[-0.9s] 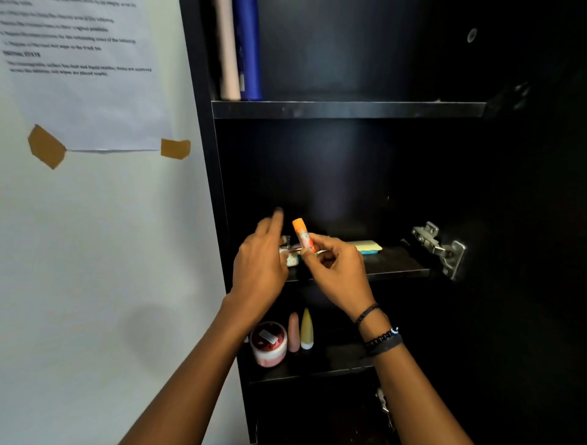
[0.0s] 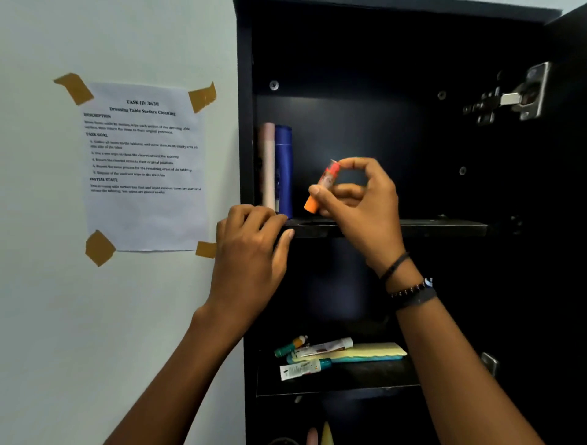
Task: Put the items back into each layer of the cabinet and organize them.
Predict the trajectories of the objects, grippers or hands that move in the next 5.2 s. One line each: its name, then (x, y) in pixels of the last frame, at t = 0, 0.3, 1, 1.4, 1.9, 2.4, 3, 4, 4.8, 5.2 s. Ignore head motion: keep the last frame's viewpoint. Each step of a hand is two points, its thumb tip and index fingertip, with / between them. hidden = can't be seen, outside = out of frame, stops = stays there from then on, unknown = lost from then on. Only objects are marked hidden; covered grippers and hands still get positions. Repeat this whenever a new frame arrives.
orange lip balm stick: (322, 186) (302, 196) (299, 197) (301, 205) hidden hidden hidden hidden hidden hidden
small round teal container with colorful label: hidden hidden hidden hidden outside outside outside (332, 374) (351, 394) (351, 394)
black mirrored cabinet door: (559, 248) (559, 248) (559, 248) (559, 248) (559, 248) (559, 248) (559, 248) (559, 248) outside outside
left hand: (288, 230)/(285, 221) (285, 227)/(281, 226) (285, 229)/(284, 222) (303, 299)/(295, 291) outside outside outside outside outside outside
right hand: (311, 191)/(335, 171) (292, 199)/(310, 176) (296, 191)/(320, 180) (327, 271)/(335, 268) outside outside outside (344, 388)/(346, 377) outside outside

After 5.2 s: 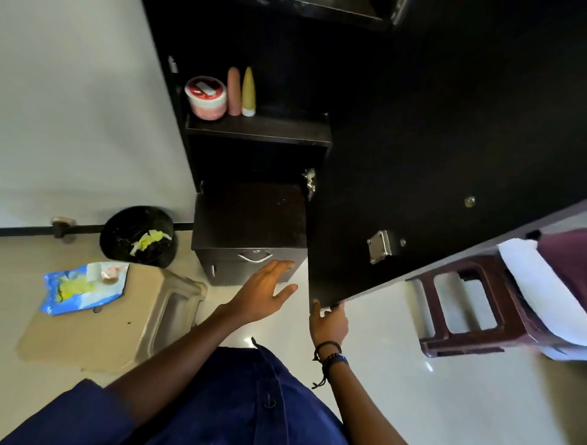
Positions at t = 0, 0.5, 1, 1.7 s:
black mirrored cabinet door: (449, 138) (342, 100) (274, 36) (262, 5)
left hand: (293, 283)/(290, 261) (246, 262)/(236, 246) (180, 165)/(162, 156) (174, 122)/(152, 121)
right hand: (311, 301)/(326, 301) (234, 281)/(235, 279) (185, 200)/(198, 208) (172, 171)/(183, 186)

